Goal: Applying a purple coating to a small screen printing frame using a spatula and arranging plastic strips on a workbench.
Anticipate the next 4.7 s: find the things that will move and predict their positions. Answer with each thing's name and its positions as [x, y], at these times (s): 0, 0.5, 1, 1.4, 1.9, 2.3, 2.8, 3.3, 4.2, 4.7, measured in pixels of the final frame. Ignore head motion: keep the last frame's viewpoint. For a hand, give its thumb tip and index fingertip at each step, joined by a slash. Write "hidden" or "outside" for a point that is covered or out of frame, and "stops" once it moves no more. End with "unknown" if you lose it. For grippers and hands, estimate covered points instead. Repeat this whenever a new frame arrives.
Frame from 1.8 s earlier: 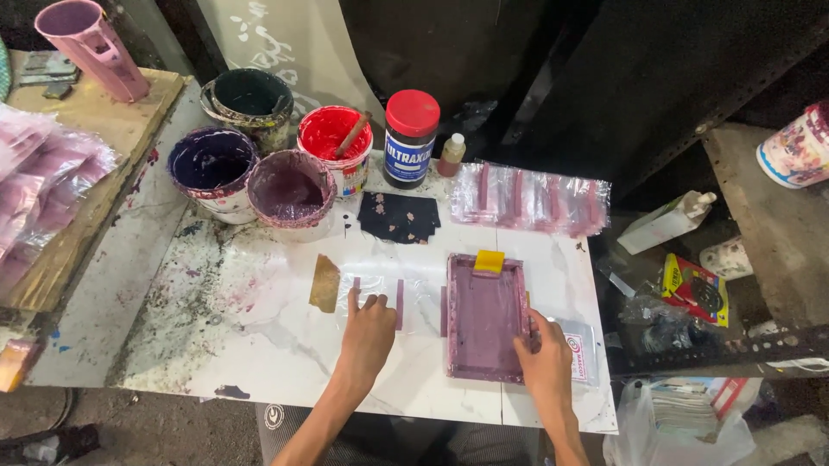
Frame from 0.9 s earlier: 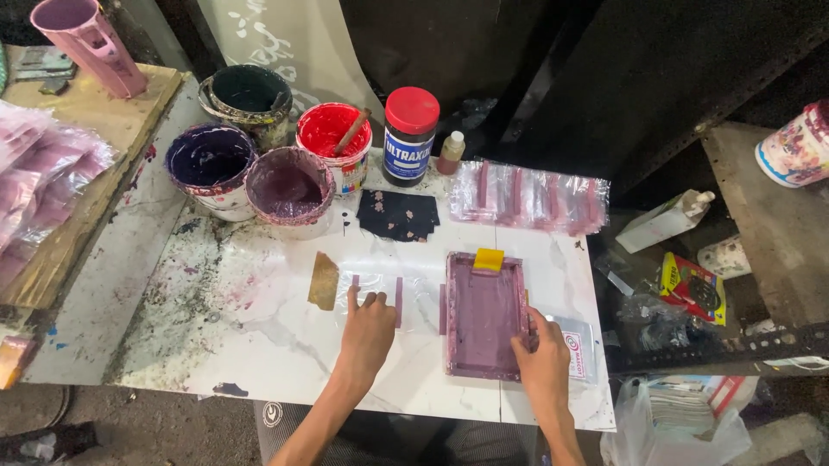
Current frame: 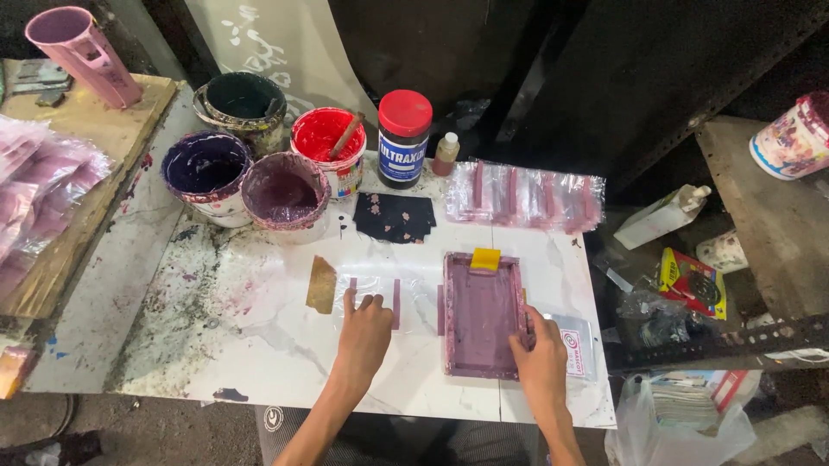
yellow squeegee spatula: [486, 259] [486, 259] [486, 259] [486, 259] [486, 258] [484, 309] [490, 290] [490, 334] [486, 321] [492, 308]
left hand: [364, 326]/[380, 336] [363, 327]/[380, 337] [359, 322]/[375, 334] [467, 362]/[456, 323] [465, 376]/[453, 314] [463, 376]/[448, 324] stops
right hand: [514, 338]/[526, 306] [514, 336]/[525, 304] [514, 336]/[525, 303] [511, 280]/[511, 256] [493, 262]/[486, 250] [514, 329]/[482, 305] [502, 300]/[491, 292] [503, 341]/[495, 345] [495, 331]/[492, 337] [518, 323]/[483, 307]

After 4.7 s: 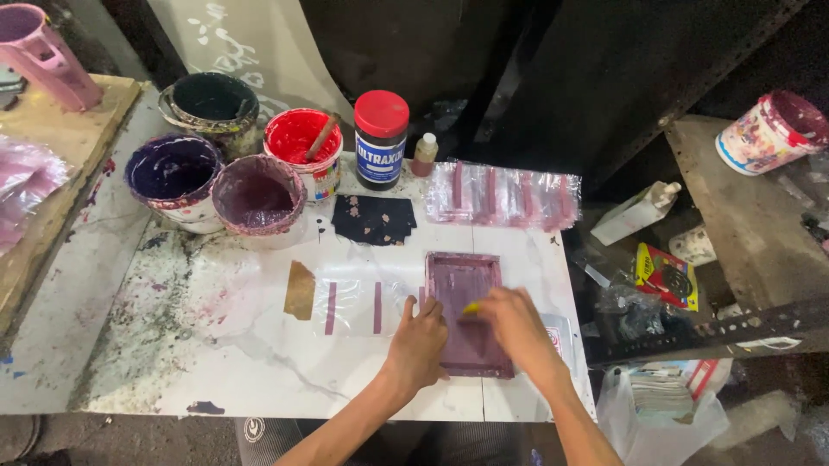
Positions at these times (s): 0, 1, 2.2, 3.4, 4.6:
yellow squeegee spatula: [474, 308] [460, 333] [467, 269] [486, 314] [467, 357]
left hand: [448, 378]/[432, 332] [450, 376]/[450, 320] [448, 379]/[434, 331] stops
right hand: [500, 323]/[465, 308] [469, 336]/[463, 339] [469, 274]/[459, 272] [502, 324]/[479, 314] [487, 364]/[465, 357]

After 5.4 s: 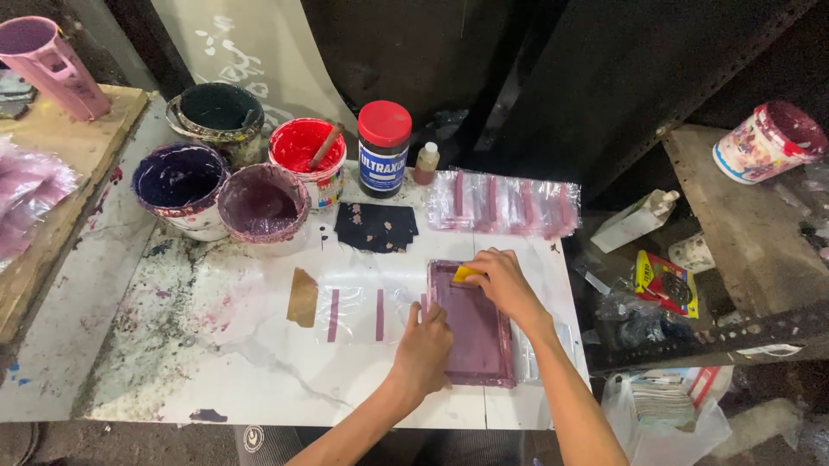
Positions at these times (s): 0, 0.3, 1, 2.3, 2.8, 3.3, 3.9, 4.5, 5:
left hand: [448, 384]/[437, 341] [450, 388]/[437, 341] [456, 352]/[439, 339] [399, 340]/[405, 353] stops
right hand: [465, 278]/[460, 272] [469, 274]/[463, 261] [514, 295]/[506, 280] [500, 350]/[508, 317] stops

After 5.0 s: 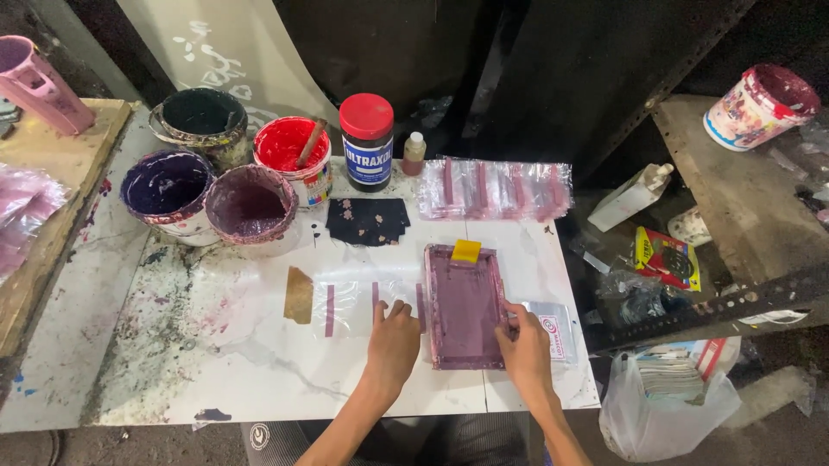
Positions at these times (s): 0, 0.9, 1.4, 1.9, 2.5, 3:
purple screen printing frame: [466, 307] [470, 306] [459, 300] [318, 317] [262, 331] [254, 327]
yellow squeegee spatula: [466, 251] [466, 251] [462, 243] [329, 251] [270, 268] [259, 266]
left hand: [396, 333]/[407, 343] [428, 318]/[438, 293] [421, 302]/[435, 283] [270, 308]/[273, 297] [225, 318]/[223, 316] [216, 313]/[212, 315]
right hand: [499, 329]/[503, 304] [501, 329]/[505, 306] [490, 322]/[495, 300] [353, 339]/[352, 321] [300, 343]/[297, 338] [289, 340]/[288, 341]

